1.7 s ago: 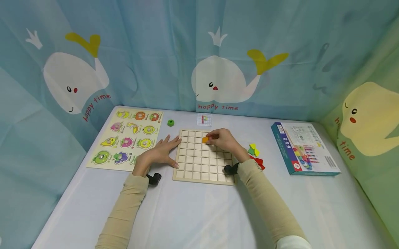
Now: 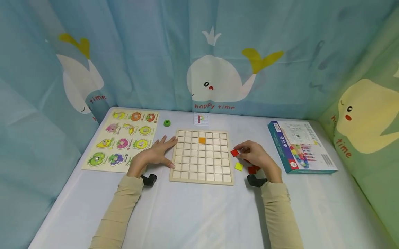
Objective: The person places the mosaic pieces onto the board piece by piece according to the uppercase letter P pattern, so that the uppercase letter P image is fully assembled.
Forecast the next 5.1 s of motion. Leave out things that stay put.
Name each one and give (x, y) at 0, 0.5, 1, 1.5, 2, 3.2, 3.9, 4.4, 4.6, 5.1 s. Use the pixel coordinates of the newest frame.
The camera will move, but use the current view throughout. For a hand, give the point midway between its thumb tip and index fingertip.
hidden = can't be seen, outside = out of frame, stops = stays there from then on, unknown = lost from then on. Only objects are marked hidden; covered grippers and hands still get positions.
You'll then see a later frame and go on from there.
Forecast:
red square tile: (234, 153) (235, 151) (228, 147) (217, 144) (208, 142) (195, 139) stops
right hand: (244, 153) (244, 151) (237, 144) (227, 143) (217, 141) (204, 138) (224, 143) (244, 152) (251, 155) (255, 161)

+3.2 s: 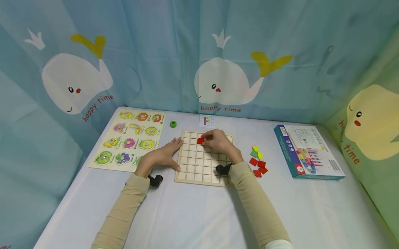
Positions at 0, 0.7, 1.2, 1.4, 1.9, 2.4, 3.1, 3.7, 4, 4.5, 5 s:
red square tile: (253, 162) hidden hidden hidden (252, 162) (250, 160) (227, 154) (211, 147) (206, 148) (200, 148) (200, 148)
right hand: (210, 140) (230, 145) (250, 155) (257, 158) (261, 164) (256, 161) (234, 151) (220, 147) (214, 147) (209, 148) (213, 149)

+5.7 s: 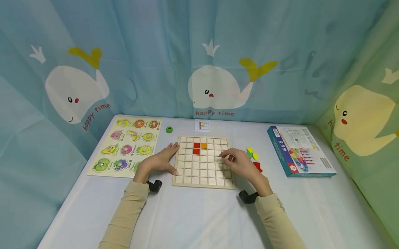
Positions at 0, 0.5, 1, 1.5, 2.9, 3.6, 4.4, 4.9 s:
red square tile: hidden hidden (253, 174) (252, 172) (219, 160) (206, 157) (196, 157) (196, 158)
right hand: (229, 159) (248, 165) (259, 172) (258, 174) (228, 159) (214, 157) (205, 157) (208, 157)

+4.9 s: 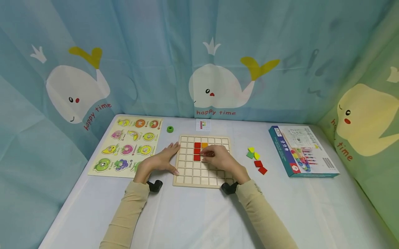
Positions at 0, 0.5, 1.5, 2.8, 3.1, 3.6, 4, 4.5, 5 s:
red square tile: (258, 164) (258, 164) (258, 164) (242, 162) (230, 161) (214, 161) (206, 161) (198, 162) (196, 164)
right hand: (209, 157) (228, 159) (263, 162) (251, 160) (240, 160) (223, 161) (215, 161) (206, 162) (205, 164)

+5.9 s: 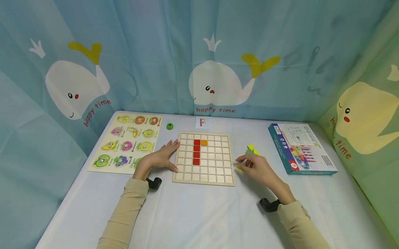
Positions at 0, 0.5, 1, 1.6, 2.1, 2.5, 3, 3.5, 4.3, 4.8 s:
red square tile: (262, 167) (262, 167) (261, 168) (255, 169) (248, 167) (233, 163) (214, 160) (202, 163) (198, 165) (198, 166)
right hand: (246, 165) (267, 165) (271, 170) (264, 170) (256, 167) (242, 161) (223, 161) (211, 164) (209, 166) (229, 149)

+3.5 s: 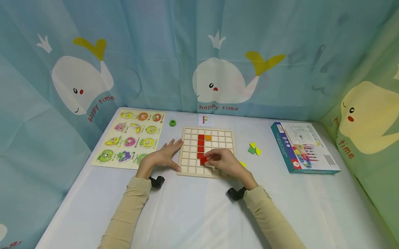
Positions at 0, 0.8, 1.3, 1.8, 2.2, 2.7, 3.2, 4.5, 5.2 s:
green square tile: (252, 150) (252, 150) (252, 150) (252, 150) (252, 150) (252, 149) (249, 151) (227, 146) (210, 149)
right hand: (213, 161) (211, 163) (232, 147) (253, 143) (261, 146) (262, 150) (258, 152) (237, 146) (219, 149)

